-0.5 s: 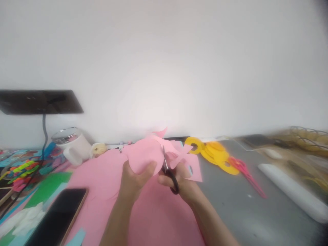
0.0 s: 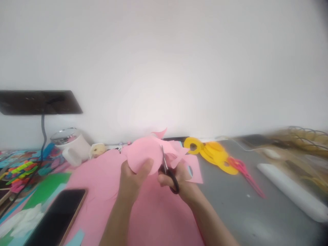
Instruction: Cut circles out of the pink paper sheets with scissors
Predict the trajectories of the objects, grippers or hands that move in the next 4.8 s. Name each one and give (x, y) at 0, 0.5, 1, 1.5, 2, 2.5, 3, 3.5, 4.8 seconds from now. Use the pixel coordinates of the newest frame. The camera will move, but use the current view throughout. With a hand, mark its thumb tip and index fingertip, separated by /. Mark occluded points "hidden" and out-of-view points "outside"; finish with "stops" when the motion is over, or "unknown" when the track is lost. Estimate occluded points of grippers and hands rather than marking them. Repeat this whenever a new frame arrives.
black-handled scissors: (167, 171) (167, 171) (167, 172) (160, 173) (165, 166) (177, 185) (173, 186) (168, 200) outside
small pink paper circle: (145, 155) (144, 155) (143, 154) (130, 151) (132, 153) hidden hidden hidden hidden
pink paper offcut: (174, 152) (172, 151) (172, 151) (165, 158) (165, 158) (165, 158) (165, 158) (165, 158) (211, 204)
left hand: (153, 160)/(150, 162) (151, 159)/(148, 164) (149, 158)/(146, 164) (136, 155)/(133, 153) (134, 152)/(127, 144) (87, 149)/(60, 147) (87, 149)/(72, 150) (99, 140)/(79, 132) (211, 196)/(178, 155)
right hand: (156, 179)/(164, 178) (159, 180)/(162, 176) (157, 179)/(157, 175) (152, 175)/(156, 161) (160, 167)/(161, 157) (175, 183)/(171, 173) (173, 186)/(168, 177) (176, 201)/(164, 183) unknown

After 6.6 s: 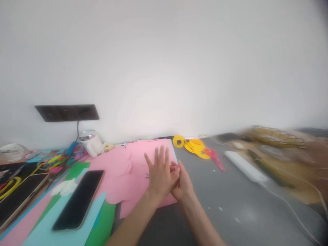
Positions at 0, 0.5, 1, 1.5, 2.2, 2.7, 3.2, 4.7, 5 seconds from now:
black-handled scissors: (148, 176) (148, 176) (166, 180) (171, 184) (181, 172) (187, 159) (195, 146) (189, 119) (171, 133)
pink paper offcut: (175, 174) (184, 201) hidden hidden hidden hidden hidden hidden hidden
pink paper sheet with traced circle: (142, 171) (142, 171) (142, 171) (142, 171) (142, 171) (158, 164) (165, 177) (150, 124) (144, 121)
left hand: (172, 166)/(170, 149) (172, 204)/(170, 179) (175, 197)/(172, 193) (176, 210)/(170, 192) (171, 200)/(167, 198) (163, 156)/(166, 162) (195, 218)/(201, 213) (156, 146)/(157, 147) (151, 141)/(152, 143)
right hand: (176, 158)/(172, 163) (182, 167)/(185, 179) (205, 192)/(208, 200) (172, 191)/(163, 174) (180, 175)/(174, 169) unknown

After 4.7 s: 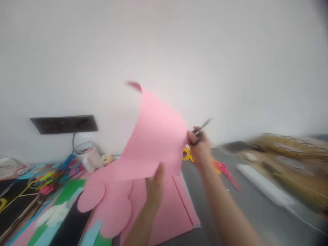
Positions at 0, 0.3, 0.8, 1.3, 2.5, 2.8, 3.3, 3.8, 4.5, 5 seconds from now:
black-handled scissors: (199, 133) (178, 148) (165, 163) (164, 165) (165, 170) (169, 167) (165, 170) (168, 168) (172, 166) (171, 166)
pink paper sheet with traced circle: (154, 137) (146, 133) (133, 132) (134, 143) (137, 159) (138, 162) (136, 162) (136, 163) (138, 162) (138, 162)
left hand: (161, 162)/(162, 162) (155, 155)/(155, 157) (146, 151)/(146, 151) (145, 151)/(138, 149) (158, 156)/(158, 171) (160, 158)/(162, 160) (157, 155)/(158, 168) (160, 158)/(159, 160) (163, 158)/(162, 158) (163, 159)/(162, 173)
right hand: (188, 132)/(194, 129) (167, 150)/(173, 147) (156, 162)/(159, 161) (154, 167)/(157, 164) (155, 172)/(160, 167) (159, 168)/(167, 167) (154, 171)/(160, 169) (158, 170)/(166, 169) (160, 166)/(169, 169) (159, 166)/(167, 171)

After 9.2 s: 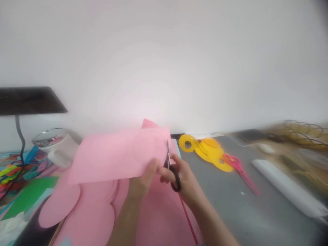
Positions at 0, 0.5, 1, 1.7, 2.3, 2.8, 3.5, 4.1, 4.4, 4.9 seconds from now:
right hand: (156, 168)/(161, 164) (157, 171)/(165, 159) (156, 170)/(164, 161) (157, 171)/(163, 157) (157, 172)/(163, 161) (157, 171)/(163, 162) stops

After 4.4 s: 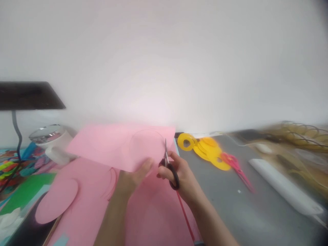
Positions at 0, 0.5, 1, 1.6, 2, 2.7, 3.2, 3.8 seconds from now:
black-handled scissors: (169, 166) (168, 166) (169, 167) (168, 166) (167, 167) (168, 167) (167, 167) (176, 160)
pink paper sheet with traced circle: (124, 146) (122, 146) (124, 145) (124, 144) (124, 140) (125, 140) (125, 140) (146, 133)
left hand: (150, 157)/(151, 158) (151, 157)/(154, 160) (150, 160)/(141, 145) (150, 160)/(146, 150) (146, 156)/(143, 145) (147, 156)/(137, 140) (146, 157)/(136, 141) (172, 174)/(172, 174)
right hand: (154, 169)/(161, 161) (156, 170)/(161, 161) (154, 171)/(163, 161) (156, 170)/(163, 162) (155, 171)/(161, 165) (154, 170)/(160, 162) (156, 172)/(161, 165) (159, 160)/(168, 158)

